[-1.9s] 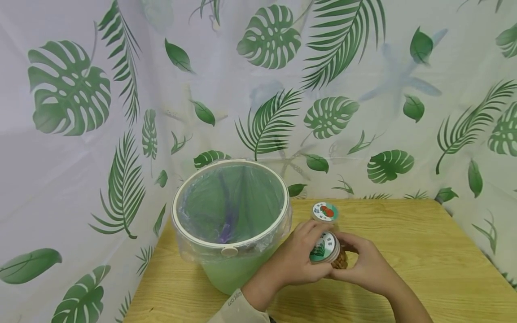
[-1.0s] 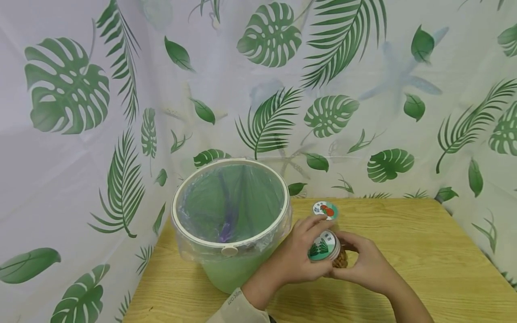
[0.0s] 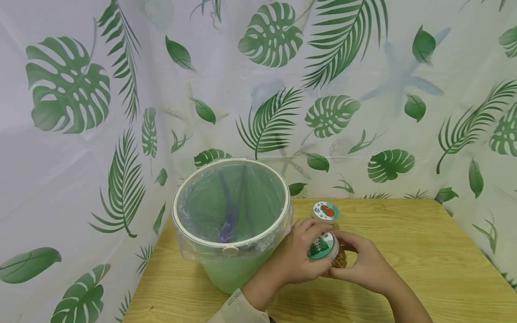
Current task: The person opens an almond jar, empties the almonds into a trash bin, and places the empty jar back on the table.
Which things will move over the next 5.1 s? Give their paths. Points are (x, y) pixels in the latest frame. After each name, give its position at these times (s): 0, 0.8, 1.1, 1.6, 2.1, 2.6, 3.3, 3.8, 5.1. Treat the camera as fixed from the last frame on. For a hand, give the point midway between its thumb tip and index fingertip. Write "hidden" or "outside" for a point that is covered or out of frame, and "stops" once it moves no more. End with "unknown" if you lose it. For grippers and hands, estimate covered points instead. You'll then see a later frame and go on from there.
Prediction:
clear plastic almond jar: (337, 257) (338, 256) (337, 257) (338, 258) (340, 258) (340, 259) (341, 259) (342, 259) (346, 249)
right hand: (325, 242) (325, 244) (325, 243) (326, 244) (328, 245) (328, 243) (328, 244) (329, 245) (343, 239)

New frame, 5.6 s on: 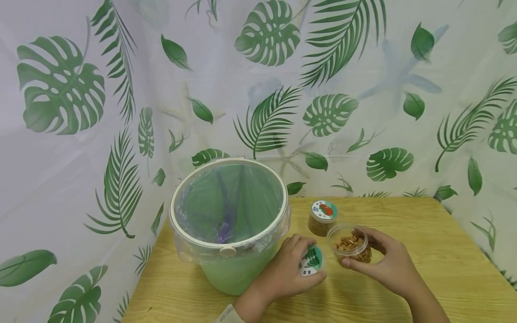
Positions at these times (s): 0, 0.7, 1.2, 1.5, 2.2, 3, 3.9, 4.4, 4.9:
jar lid with green tree label: (310, 260) (308, 281) (306, 288) stops
left hand: (324, 249) (321, 270) (320, 278) (320, 280) (319, 269) (339, 256) (313, 234) (256, 203) (238, 200)

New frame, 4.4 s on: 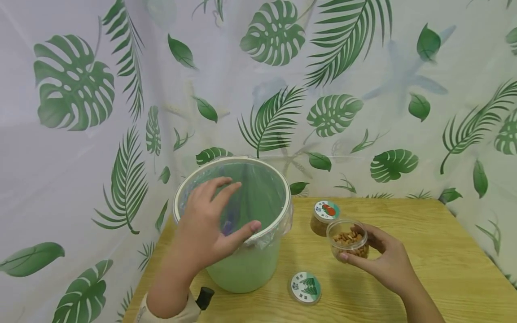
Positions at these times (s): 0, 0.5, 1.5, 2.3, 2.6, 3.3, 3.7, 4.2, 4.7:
clear plastic almond jar: (348, 241) (347, 242) (343, 243) (341, 237) (340, 232) (336, 220) (333, 212) (327, 204) (319, 199)
left hand: (260, 201) (242, 198) (237, 206) unknown
right hand: (347, 231) (347, 232) (342, 232) (342, 228) (340, 223) (336, 214) (334, 206) (328, 200) (321, 196)

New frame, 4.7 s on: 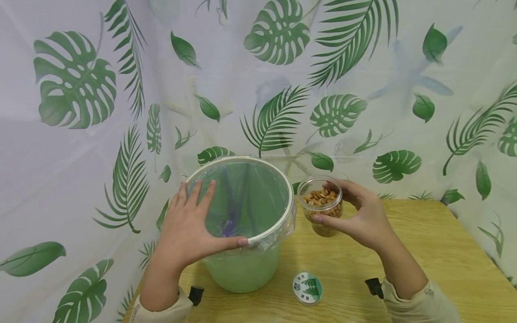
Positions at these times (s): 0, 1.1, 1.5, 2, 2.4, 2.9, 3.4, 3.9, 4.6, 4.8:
clear plastic almond jar: (321, 200) (314, 189) (311, 183) (309, 177) (307, 175) (304, 173) (300, 169) (298, 168) (293, 165) (291, 166)
right hand: (323, 197) (316, 184) (313, 182) (310, 179) (308, 176) (304, 174) (302, 170) (300, 169) (296, 167) (294, 167)

